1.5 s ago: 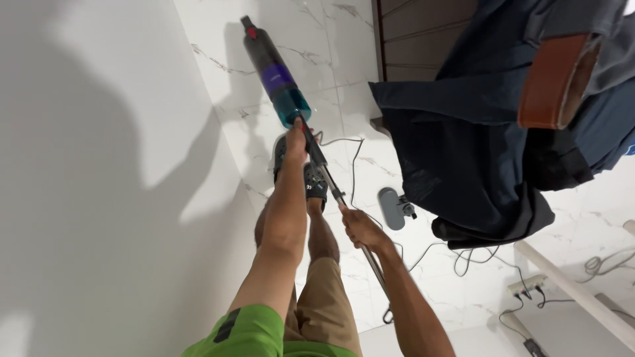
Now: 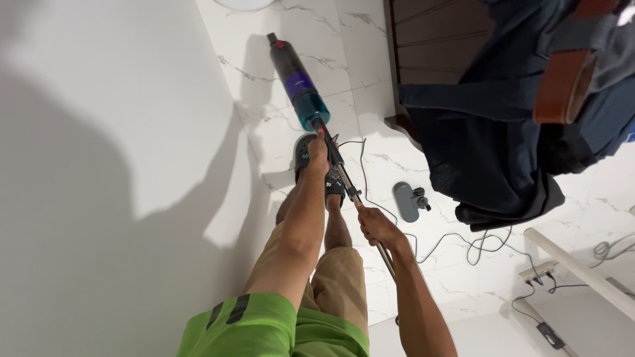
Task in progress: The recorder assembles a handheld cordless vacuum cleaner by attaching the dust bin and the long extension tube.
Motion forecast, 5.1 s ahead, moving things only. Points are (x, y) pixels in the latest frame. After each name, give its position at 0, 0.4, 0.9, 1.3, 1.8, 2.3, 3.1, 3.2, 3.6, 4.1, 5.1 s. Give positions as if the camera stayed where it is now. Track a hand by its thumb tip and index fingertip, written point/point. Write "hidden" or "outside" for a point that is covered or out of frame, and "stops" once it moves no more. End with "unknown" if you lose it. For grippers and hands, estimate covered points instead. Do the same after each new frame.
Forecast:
purple and teal stick vacuum cleaner: (321, 130) (288, 124) (292, 128) (330, 169) (320, 169) (259, 85) (231, 47) (231, 43) (234, 43) (273, 114) (411, 290)
left hand: (322, 128)/(331, 135) (285, 123)/(300, 129) (289, 125)/(301, 135) (325, 158)/(330, 164) (313, 160)/(325, 164) (255, 83)/(278, 86) (229, 41)/(251, 42) (227, 38)/(247, 40) (226, 38)/(249, 39) (266, 100)/(281, 107) (403, 266)/(391, 265)
right hand: (358, 199)/(366, 221) (333, 184)/(345, 206) (333, 189)/(340, 216) (365, 233)/(367, 255) (359, 237)/(366, 248) (304, 157)/(318, 165) (270, 108)/(288, 116) (267, 104)/(286, 111) (274, 104)/(293, 112) (313, 173)/(324, 185) outside

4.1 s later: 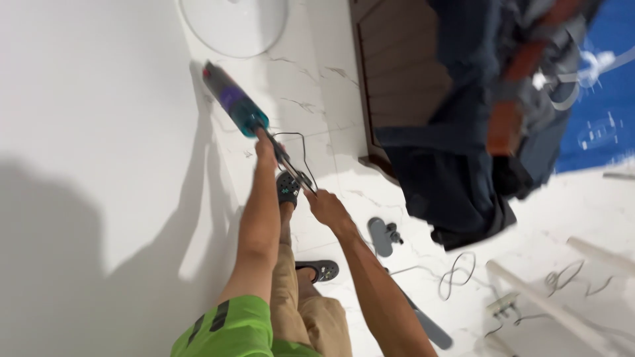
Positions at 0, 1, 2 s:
purple and teal stick vacuum cleaner: (266, 137) (396, 315) outside
left hand: (257, 126)/(271, 134) (386, 293)/(374, 294) outside/(380, 354)
right hand: (306, 190)/(315, 203) outside outside

